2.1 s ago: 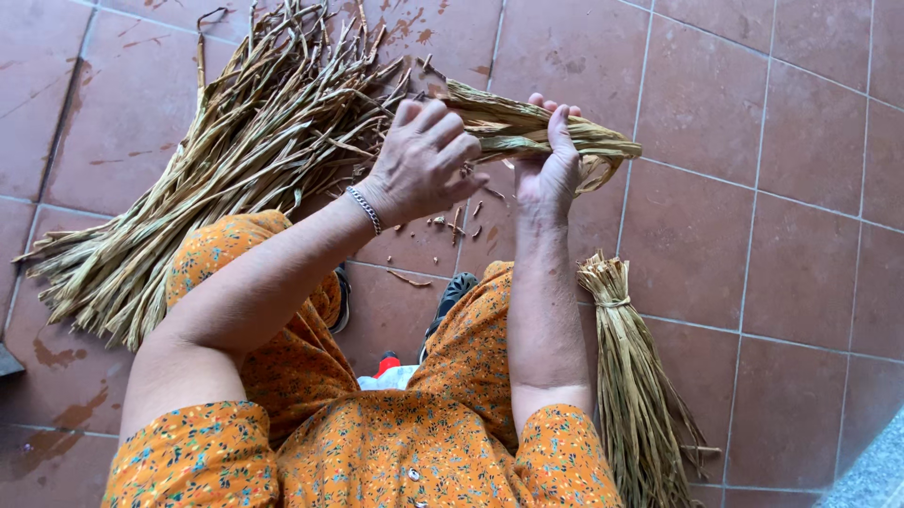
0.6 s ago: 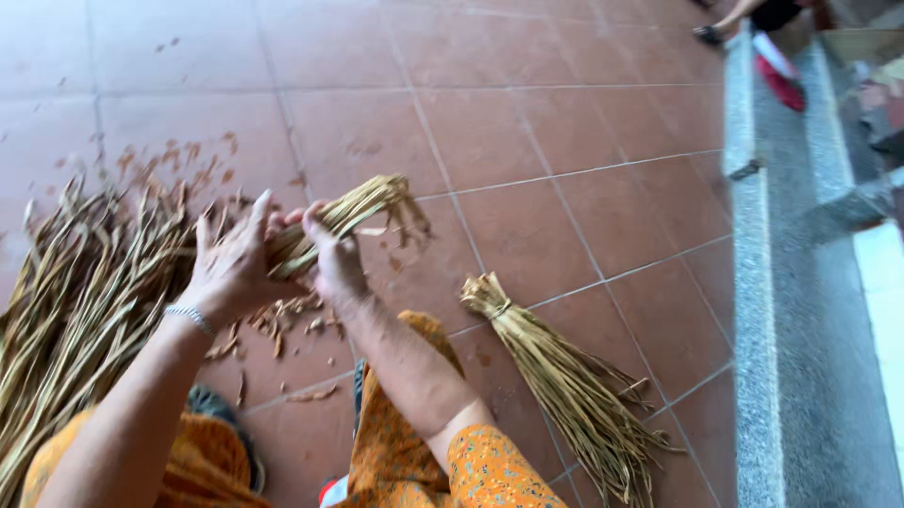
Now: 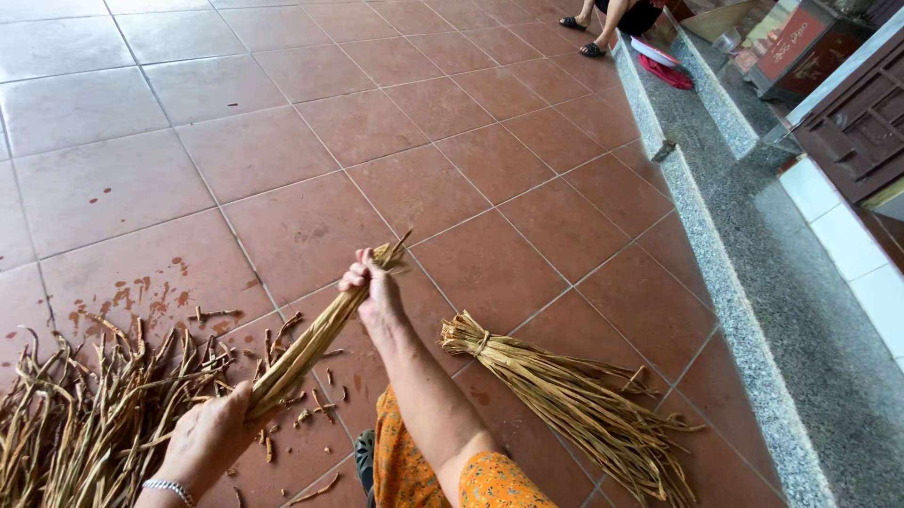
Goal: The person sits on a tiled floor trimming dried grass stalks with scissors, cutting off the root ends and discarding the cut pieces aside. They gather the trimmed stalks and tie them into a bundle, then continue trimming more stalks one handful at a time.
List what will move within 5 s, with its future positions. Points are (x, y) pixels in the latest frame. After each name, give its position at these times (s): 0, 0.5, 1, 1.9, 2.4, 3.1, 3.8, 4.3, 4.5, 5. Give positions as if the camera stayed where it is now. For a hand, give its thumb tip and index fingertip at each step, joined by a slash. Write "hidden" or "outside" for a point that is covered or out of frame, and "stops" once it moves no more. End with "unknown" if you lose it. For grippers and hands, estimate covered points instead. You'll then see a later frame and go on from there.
thick handful of dried stalks: (336, 313) (385, 299) (375, 272) (263, 354) (148, 383) (242, 342) (232, 330) (217, 333) stops
dark metal scissors: hidden hidden hidden hidden (469, 471) (470, 465) (412, 316) (259, 321) (265, 323) (280, 328)
left hand: (273, 408)/(250, 404) (260, 435)/(224, 428) (305, 372)/(293, 338) (251, 329)/(270, 334) (128, 343)/(140, 344) (260, 312)/(260, 312) (251, 314)/(232, 293) (236, 310)/(210, 273) (232, 306)/(215, 284) (243, 308)/(226, 287)
right hand: (368, 239)/(356, 247) (425, 239)/(408, 241) (363, 273)/(355, 300) (239, 404)/(249, 393) (447, 401)/(456, 399) (479, 477)/(475, 449) (410, 326)/(407, 305) (262, 327)/(258, 313) (271, 321)/(260, 316) (280, 327)/(271, 323)

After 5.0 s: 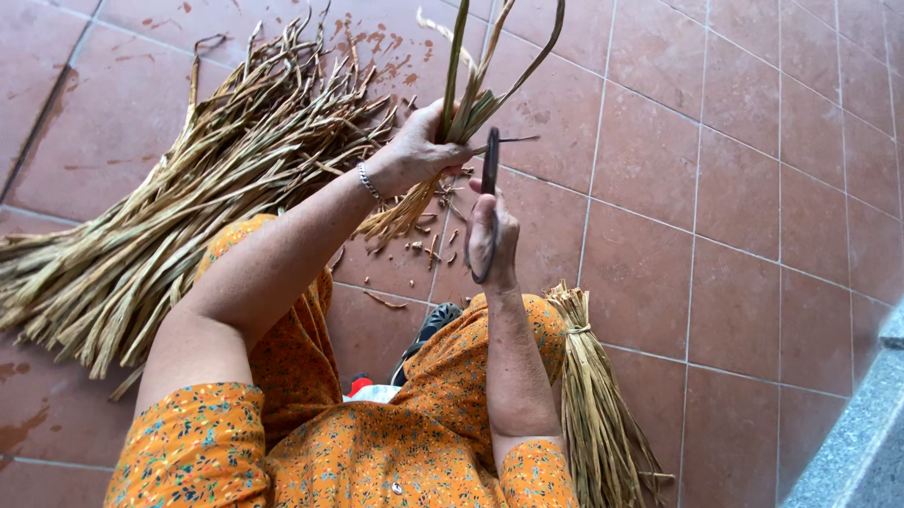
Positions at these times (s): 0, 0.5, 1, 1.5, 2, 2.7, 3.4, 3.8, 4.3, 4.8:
thick handful of dried stalks: (441, 152) (425, 153) (418, 163) (423, 164) (418, 173) (412, 175) (401, 168) (404, 150) (383, 122) (388, 132)
dark metal scissors: (489, 198) (553, 210) (555, 229) (525, 231) (522, 224) (547, 228) (579, 232) (587, 237) (474, 242) (481, 213)
left hand: (473, 151)/(475, 121) (460, 171)/(456, 169) (455, 174)/(453, 172) (453, 187)/(463, 175) (452, 200)/(456, 193) (441, 200)/(446, 198) (432, 193)/(433, 191) (446, 166)/(455, 160) (428, 100)/(439, 110) (424, 110)/(437, 123)
right hand: (486, 195)/(474, 180) (549, 210)/(541, 185) (547, 228)/(539, 210) (534, 227)/(501, 213) (530, 222)/(495, 215) (559, 226)/(521, 214) (586, 241)/(556, 203) (604, 241)/(560, 214) (507, 231)/(450, 223) (523, 209)/(464, 188)

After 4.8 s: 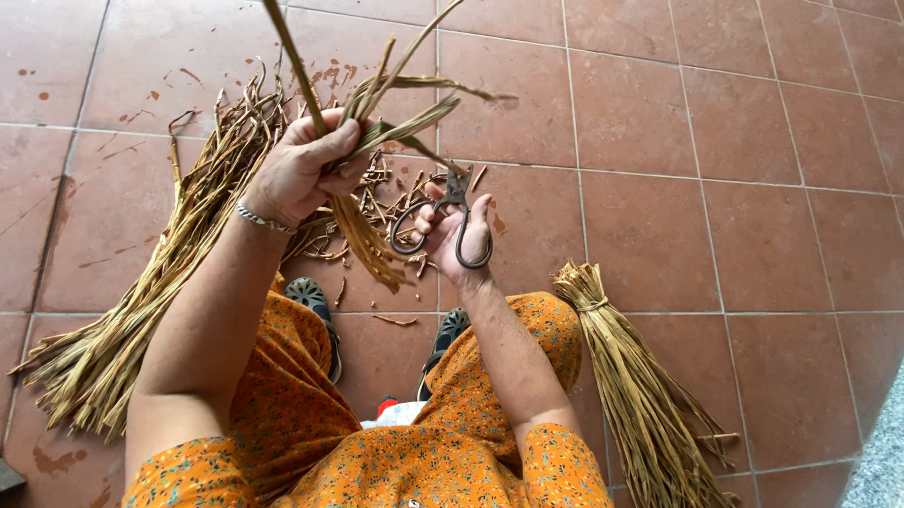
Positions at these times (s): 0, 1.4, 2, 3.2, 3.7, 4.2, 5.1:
thick handful of dried stalks: (336, 155) (280, 164) (392, 166) (558, 425) (548, 420) (548, 420) hidden
dark metal scissors: (449, 209) (497, 203) (458, 202) (589, 489) outside (482, 321) (430, 202)
left hand: (350, 126)/(365, 135) (286, 146)/(303, 150) (420, 199)/(436, 133) (409, 270)/(431, 216) (398, 274)/(419, 234) (351, 236)/(362, 205) (190, 252)/(182, 245)
right hand: (493, 195)/(430, 189) (522, 189)/(476, 193) (437, 199)/(440, 177) (628, 477)/(611, 480) (543, 483)/(542, 495) (482, 319)/(486, 306) (420, 199)/(424, 195)

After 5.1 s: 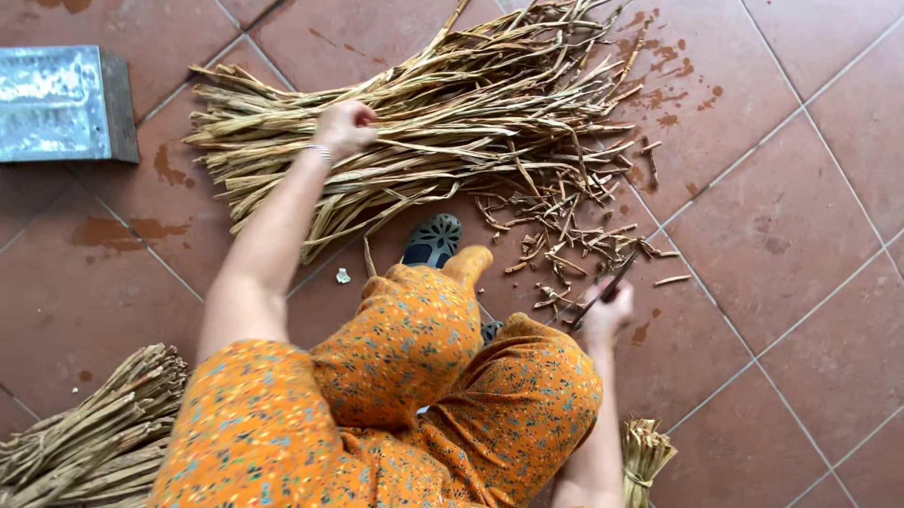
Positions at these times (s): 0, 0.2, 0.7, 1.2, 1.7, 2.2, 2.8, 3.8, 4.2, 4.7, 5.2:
dark metal scissors: (607, 289) (640, 244) (612, 256) (638, 253) (706, 368) (610, 386) (696, 424) (739, 457) (669, 439) (658, 413) (658, 427)
thin handful of dried stalks: hidden hidden (390, 112) (535, 179) (654, 346) (651, 332) (620, 326) (609, 334) (613, 321) (609, 318) (600, 316)
left hand: (382, 127)/(381, 113) (397, 146)/(393, 119) (392, 123)/(398, 109) (535, 202)/(556, 182) (649, 338)/(643, 303) (716, 335)/(717, 331) (661, 348)/(668, 347) (660, 362)/(659, 360) (659, 351)/(665, 338) (643, 352)/(654, 343) (626, 357)/(637, 342)
right hand: (601, 277)/(609, 278) (622, 231)/(641, 226) (582, 253)/(593, 242) (657, 241)/(621, 223) (671, 344)/(694, 340) (588, 369)/(616, 356) (718, 437)/(699, 376) (793, 490)/(718, 417) (696, 464)/(658, 390) (683, 431)/(628, 384) (659, 427)/(661, 394)

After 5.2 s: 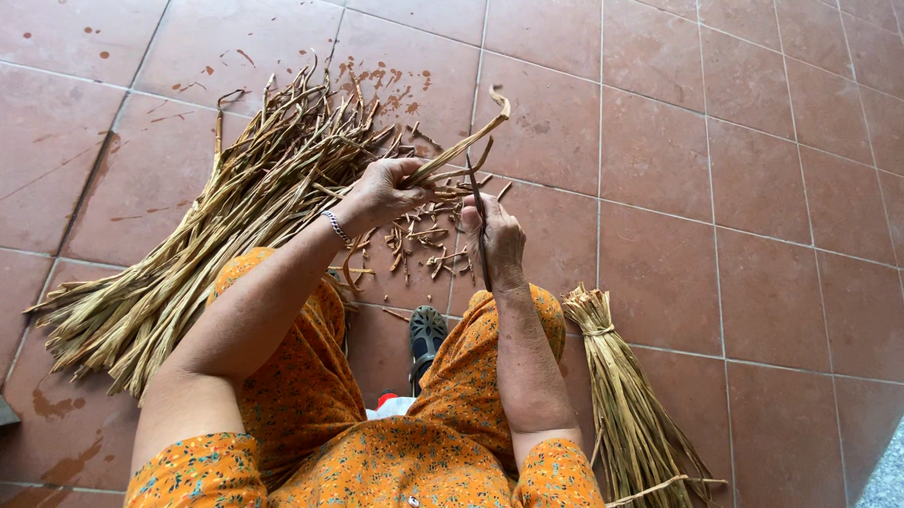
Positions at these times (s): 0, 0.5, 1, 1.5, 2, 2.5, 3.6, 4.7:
dark metal scissors: (479, 214) (479, 214) (473, 215) (536, 204) (478, 222) (495, 209) (506, 212) (522, 212)
thin handful of dried stalks: (398, 186) (402, 185) (400, 189) (395, 186) (383, 180) (394, 179) (358, 212) (348, 186)
left hand: (433, 196)/(434, 185) (436, 191)/(437, 183) (438, 197)/(438, 191) (429, 188)/(428, 187) (423, 175)/(424, 173) (421, 169)/(428, 189) (394, 201)/(394, 230) (372, 161)/(370, 204)
right hand: (467, 206)/(471, 201) (477, 206)/(467, 215) (475, 207)/(460, 220) (573, 188)/(518, 195) (472, 204)/(460, 208) (511, 198)/(472, 208) (538, 205)/(483, 201) (552, 201)/(506, 210)

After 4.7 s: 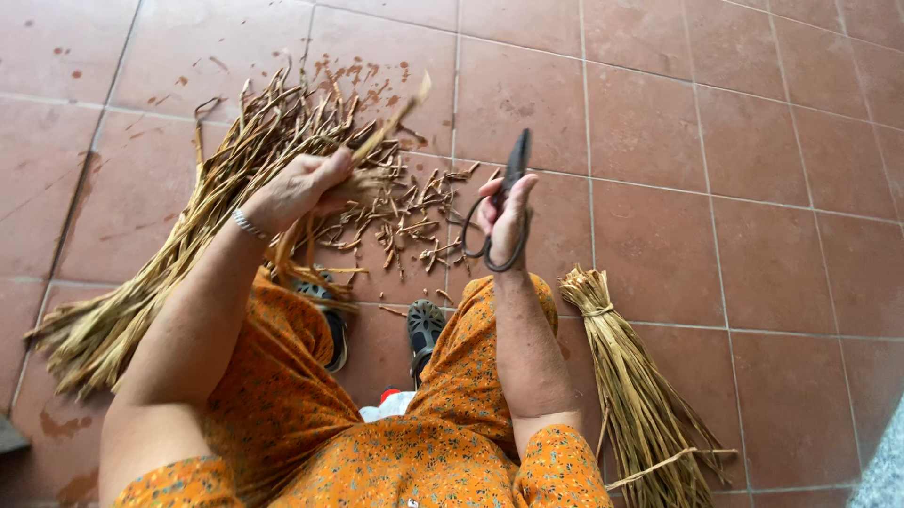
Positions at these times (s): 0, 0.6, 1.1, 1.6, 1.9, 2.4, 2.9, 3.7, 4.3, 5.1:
dark metal scissors: (504, 195) (449, 189) (629, 233) (627, 465) outside outside (568, 476) (503, 169) (489, 189) (488, 186)
thin handful of dried stalks: (328, 183) (426, 191) (600, 201) (584, 397) (573, 428) (568, 402) (568, 402) hidden hidden hidden
left hand: (346, 156)/(349, 199) (417, 215)/(440, 145) (420, 219)/(419, 141) (392, 233)/(402, 176) (406, 248)/(420, 197) (402, 245)/(415, 201) (280, 165)/(276, 166) (258, 260)/(209, 240) (267, 258)/(259, 250) (228, 246)/(220, 234)
right hand: (533, 181)/(488, 194) (424, 184)/(423, 181) (613, 201)/(601, 197) (649, 443)/(632, 439) outside/(600, 504) outside (586, 435)/(555, 442) (507, 144)/(496, 153) (485, 164)/(474, 165) (481, 166)/(470, 166)

